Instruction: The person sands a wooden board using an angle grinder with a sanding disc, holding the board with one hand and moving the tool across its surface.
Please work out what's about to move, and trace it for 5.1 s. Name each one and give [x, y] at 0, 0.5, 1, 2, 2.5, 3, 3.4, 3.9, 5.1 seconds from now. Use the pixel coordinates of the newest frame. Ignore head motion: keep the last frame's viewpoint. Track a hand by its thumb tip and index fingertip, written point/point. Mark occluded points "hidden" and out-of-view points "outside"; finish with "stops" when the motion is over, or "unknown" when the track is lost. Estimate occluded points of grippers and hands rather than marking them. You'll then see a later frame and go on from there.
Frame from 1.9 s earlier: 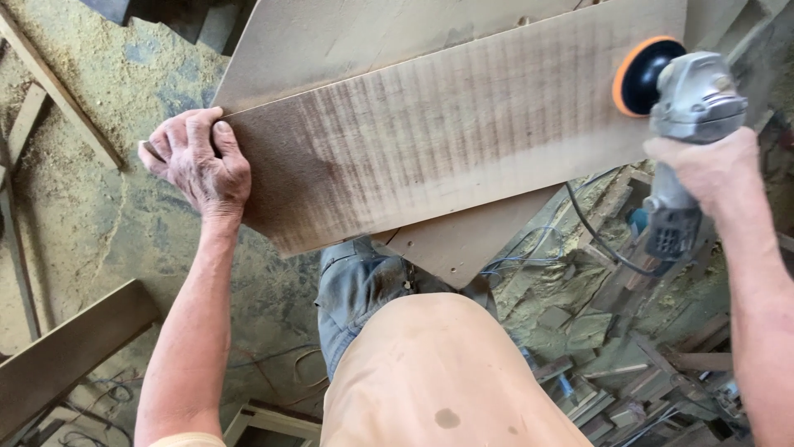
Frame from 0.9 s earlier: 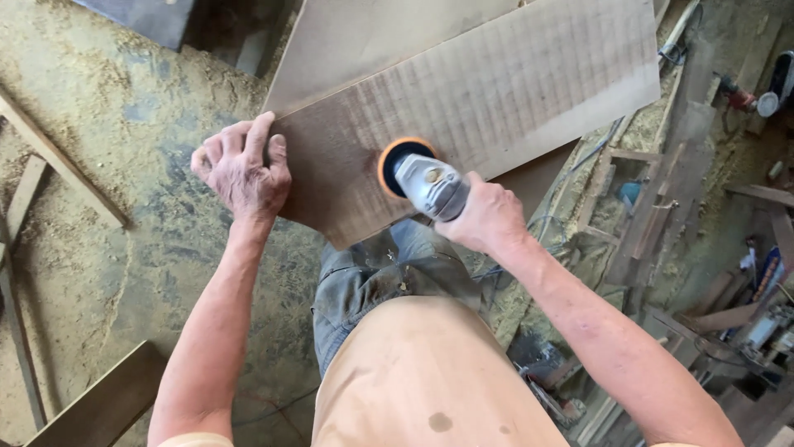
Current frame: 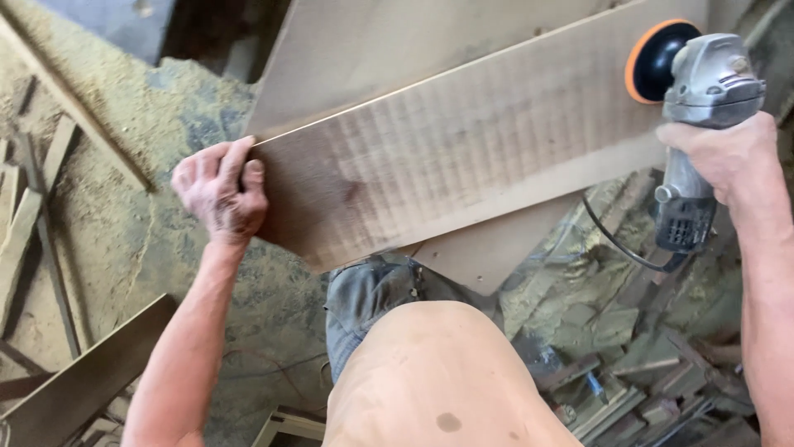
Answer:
grey angle grinder with orange sanding disc: [705, 119] [413, 149] [348, 162] [628, 159] [382, 199] [338, 233] [351, 229] [402, 192] [446, 178]
wooden board with one curved end: [471, 139] [412, 173] [405, 173] [498, 167] [508, 151] [504, 160] [503, 156] [502, 145] [508, 139]
left hand: [255, 157]/[251, 139] [197, 189]/[157, 147] [174, 187]/[135, 153] [350, 257]/[302, 244] [406, 263]/[394, 244] [406, 269]/[404, 260] [407, 267]/[404, 261] [408, 267]/[401, 281] [410, 273]/[403, 288]
right hand: [666, 131]/[679, 122] [397, 200]/[434, 174] [347, 203]/[377, 174] [594, 194]/[615, 176] [369, 235]/[401, 198] [328, 268]/[356, 231] [337, 262]/[367, 224] [382, 231]/[416, 199] [419, 210]/[452, 186]

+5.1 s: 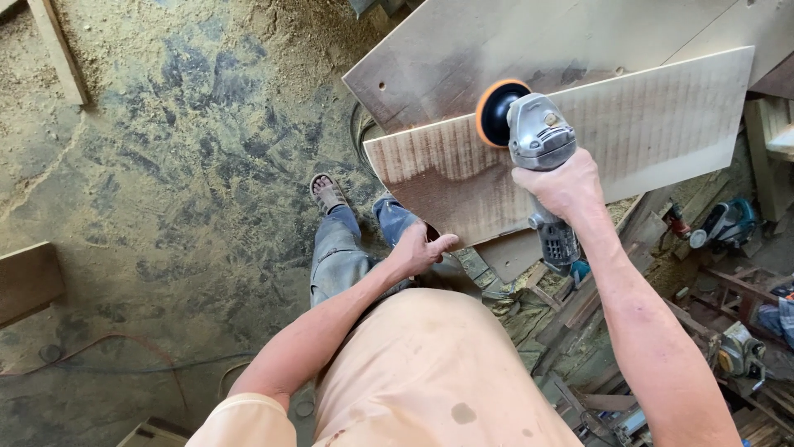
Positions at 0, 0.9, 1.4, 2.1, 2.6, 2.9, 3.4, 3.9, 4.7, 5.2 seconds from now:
grey angle grinder with orange sanding disc: [543, 151] [480, 164] [428, 176] [486, 161] [586, 146] [657, 121] [749, 109] [674, 139] [489, 197] [453, 208]
wooden board with one curved end: [578, 142] [566, 146] [569, 146] [568, 146] [556, 145] [567, 142] [589, 139] [575, 146] [564, 155] [560, 154]
left hand: [456, 242]/[443, 257] [453, 242]/[436, 256] [455, 239]/[445, 245] [453, 244]/[441, 248] [450, 241]/[440, 248] [382, 169]/[358, 160] [356, 146]/[357, 147] [369, 142]/[374, 146] [369, 131]/[377, 144] [372, 140]/[374, 150]
right hand: [512, 174]/[537, 163] [456, 192]/[483, 174] [412, 203]/[443, 182] [461, 190]/[491, 176] [554, 166]/[576, 158] [631, 145]/[639, 134] [716, 117]/[727, 106] [646, 158]/[655, 150] [464, 224]/[491, 208] [426, 242]/[455, 225]

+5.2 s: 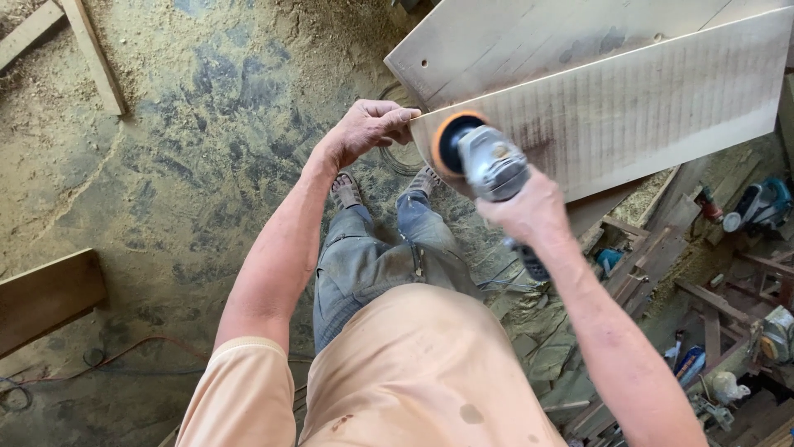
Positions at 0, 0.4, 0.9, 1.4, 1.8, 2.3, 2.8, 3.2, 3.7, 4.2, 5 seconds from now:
grey angle grinder with orange sanding disc: [498, 175] [478, 180] [587, 153] [587, 174] [523, 193] [548, 204] [541, 217] [535, 216] [608, 167] [645, 137] [508, 200]
wooden board with one curved end: [602, 119] [599, 112] [605, 107] [600, 111] [598, 120] [599, 119] [596, 123] [599, 124] [602, 113] [585, 118] [593, 118]
right hand: [472, 210]/[499, 194] [464, 206]/[491, 191] [550, 178]/[570, 174] [545, 196]/[568, 189] [496, 219]/[527, 206] [519, 231]/[542, 220] [508, 247]/[532, 233] [507, 244]/[530, 235] [566, 187]/[593, 189] [618, 160]/[627, 146] [485, 229]/[512, 211]

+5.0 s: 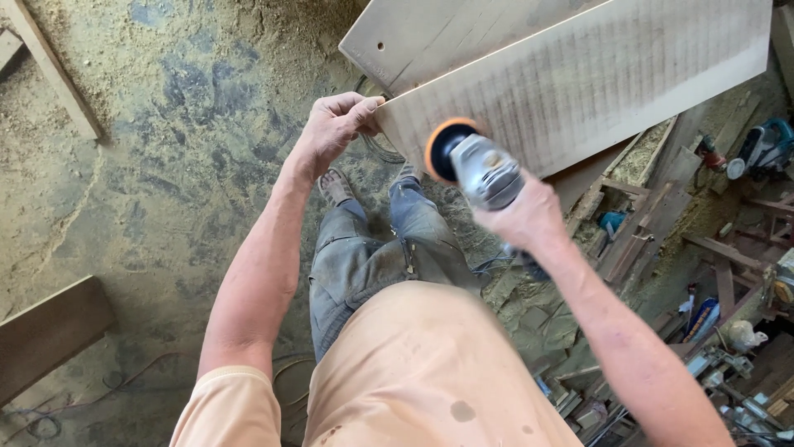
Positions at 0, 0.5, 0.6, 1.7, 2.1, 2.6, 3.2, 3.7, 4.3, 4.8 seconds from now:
grey angle grinder with orange sanding disc: [491, 183] [572, 190] [558, 197] [636, 135] [597, 173] [511, 218] [631, 149] [686, 82] [467, 125] [543, 81]
wooden board with one curved end: [573, 84] [573, 91] [575, 93] [577, 85] [574, 89] [571, 95] [577, 87] [580, 79] [579, 74] [591, 68]
left hand: [380, 100]/[384, 111] [381, 108]/[383, 106] [382, 107]/[385, 105] [379, 108]/[382, 101] [381, 105]/[383, 100] [381, 105]/[384, 101] [378, 107]/[378, 101] [377, 109]/[380, 104] [327, 86]/[384, 100] [349, 95]/[384, 98]
right hand: [470, 216]/[497, 193] [537, 213]/[556, 207] [521, 227]/[541, 218] [612, 154]/[619, 142] [573, 198]/[583, 190] [496, 245]/[520, 222] [603, 170]/[613, 157] [655, 100]/[663, 86] [459, 159]/[483, 134] [525, 115]/[544, 102]

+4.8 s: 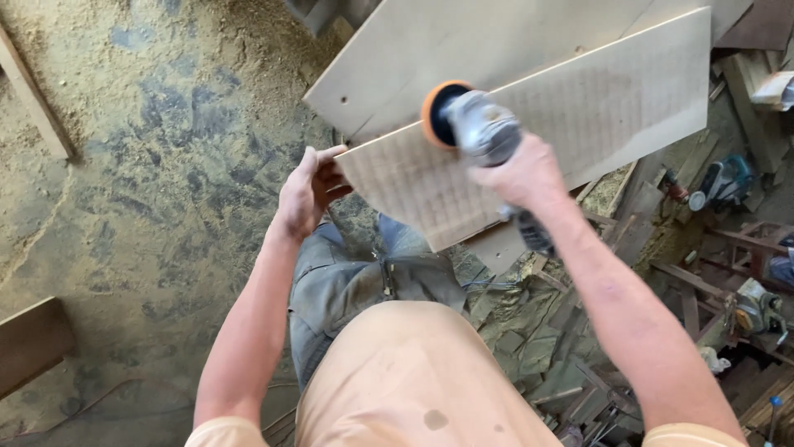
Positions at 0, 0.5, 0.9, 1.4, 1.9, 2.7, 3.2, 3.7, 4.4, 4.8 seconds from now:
grey angle grinder with orange sanding disc: [490, 142] [682, 82] [756, 113] [704, 255] [632, 323] [468, 229] [675, 87] [676, 75] [445, 153] [400, 158]
wooden board with one curved end: [533, 132] [543, 135] [558, 129] [569, 144] [491, 171] [513, 138] [495, 147] [504, 143] [492, 153] [483, 157]
left hand: [309, 146]/[345, 147] [450, 262]/[432, 211] [432, 227]/[447, 211] [440, 230]/[469, 216] [338, 237]/[336, 229] [325, 222]/[320, 204] [326, 225]/[310, 211] [329, 225]/[318, 210] [307, 218]/[335, 202] [311, 214]/[337, 201]
right hand: [473, 172]/[493, 159] [658, 107]/[665, 96] [729, 117]/[734, 119] [695, 245]/[700, 248] [619, 312]/[637, 303] [474, 258]/[495, 235] [652, 116]/[658, 102] [653, 95]/[661, 90] [434, 187]/[457, 156] [396, 196]/[419, 161]

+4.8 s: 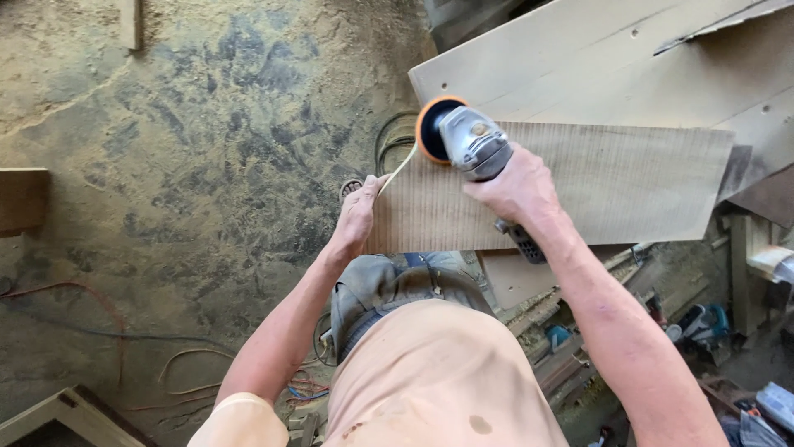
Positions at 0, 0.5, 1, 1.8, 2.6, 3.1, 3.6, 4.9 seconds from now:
grey angle grinder with orange sanding disc: [480, 154] [595, 164] [710, 169] [666, 200] [469, 243] [660, 226] [721, 247] [443, 273]
wooden board with one curved end: [552, 184] [556, 188] [556, 190] [563, 184] [559, 183] [555, 189] [542, 188] [533, 195]
left hand: [374, 173]/[398, 173] [391, 190]/[393, 172] [389, 191]/[382, 174] [391, 189]/[387, 172] [334, 165]/[387, 165] [380, 175]/[378, 169] [361, 178]/[360, 176] [389, 185]/[401, 201]
right hand: [464, 185]/[492, 166] [566, 183]/[584, 178] [681, 180]/[690, 175] [641, 220]/[652, 212] [470, 271]/[496, 253] [638, 240]/[647, 236] [695, 253]/[706, 244] [430, 295]/[461, 282]

